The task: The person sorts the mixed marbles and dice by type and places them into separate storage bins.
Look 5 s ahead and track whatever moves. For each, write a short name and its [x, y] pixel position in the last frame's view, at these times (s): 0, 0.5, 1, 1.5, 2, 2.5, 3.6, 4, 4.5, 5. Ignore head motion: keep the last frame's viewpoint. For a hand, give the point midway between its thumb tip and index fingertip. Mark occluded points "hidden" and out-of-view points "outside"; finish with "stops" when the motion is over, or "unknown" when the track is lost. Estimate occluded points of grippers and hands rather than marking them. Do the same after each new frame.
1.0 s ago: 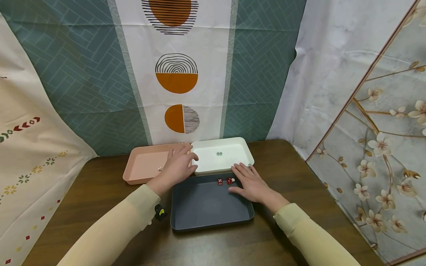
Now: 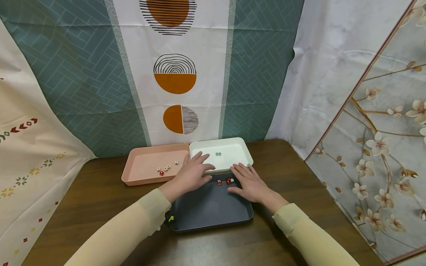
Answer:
red die with white pips: [219, 182] [219, 182] [219, 182] [219, 182] [218, 183] [216, 185] [214, 183] [210, 178] [202, 173] [190, 167]
left hand: [211, 174] [214, 178] [216, 181] [217, 183] [215, 184] [213, 187] [211, 186] [207, 180] [199, 176] [187, 170]

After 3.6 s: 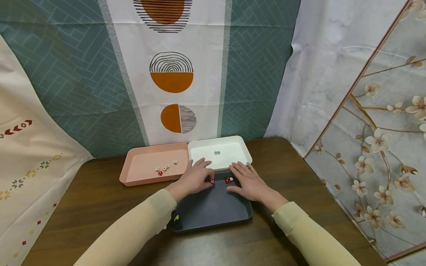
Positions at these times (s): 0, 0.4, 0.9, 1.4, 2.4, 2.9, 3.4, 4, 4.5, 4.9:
red die with white pips: [212, 183] [208, 177] [200, 173] [189, 167] [174, 160] [172, 159] [171, 160] stops
left hand: [210, 185] [206, 180] [197, 175] [185, 169] [170, 162] [168, 161] [168, 162] stops

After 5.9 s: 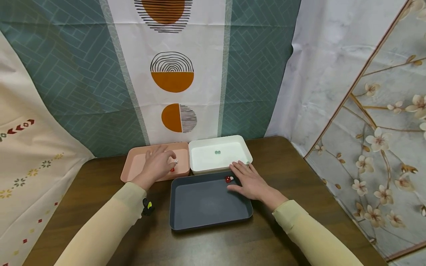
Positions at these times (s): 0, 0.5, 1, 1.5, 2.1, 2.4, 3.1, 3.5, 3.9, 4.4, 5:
red die with white pips: [228, 180] [228, 180] [228, 180] [228, 180] [228, 180] [228, 180] [229, 181] [230, 181] [229, 181] [224, 182] [218, 180]
left hand: [172, 162] [181, 161] [201, 167] [220, 178] [226, 180] unknown

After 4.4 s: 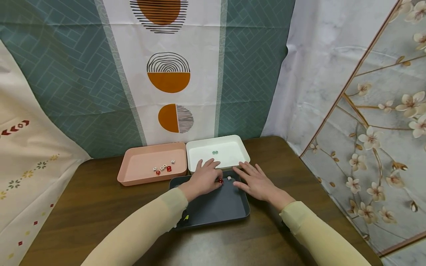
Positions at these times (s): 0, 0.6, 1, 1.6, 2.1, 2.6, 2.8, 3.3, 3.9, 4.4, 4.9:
red die with white pips: [221, 182] [215, 179] [210, 177] [202, 172] [195, 169] [182, 161] [176, 158] [171, 158] [173, 160] [177, 164] [177, 164]
left hand: [220, 183] [213, 182] [209, 179] [202, 174] [193, 171] [180, 163] [174, 160] [168, 160] [171, 163] [171, 163] [175, 162]

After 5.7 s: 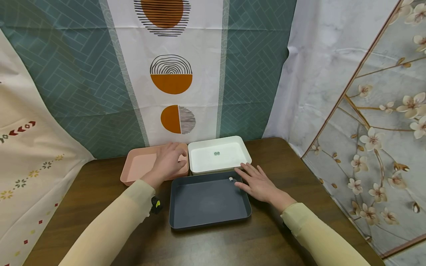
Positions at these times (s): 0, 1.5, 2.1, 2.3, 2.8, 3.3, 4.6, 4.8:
left hand: [183, 159] [218, 174] [225, 178] [227, 178] [229, 179] unknown

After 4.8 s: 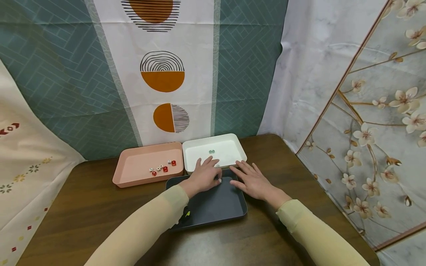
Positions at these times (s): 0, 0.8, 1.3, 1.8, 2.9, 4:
small white die: [220, 180] [208, 174] [198, 169] [188, 165] [171, 160] [168, 161]
left hand: [218, 182] [207, 176] [196, 171] [185, 167] [169, 164] [167, 163]

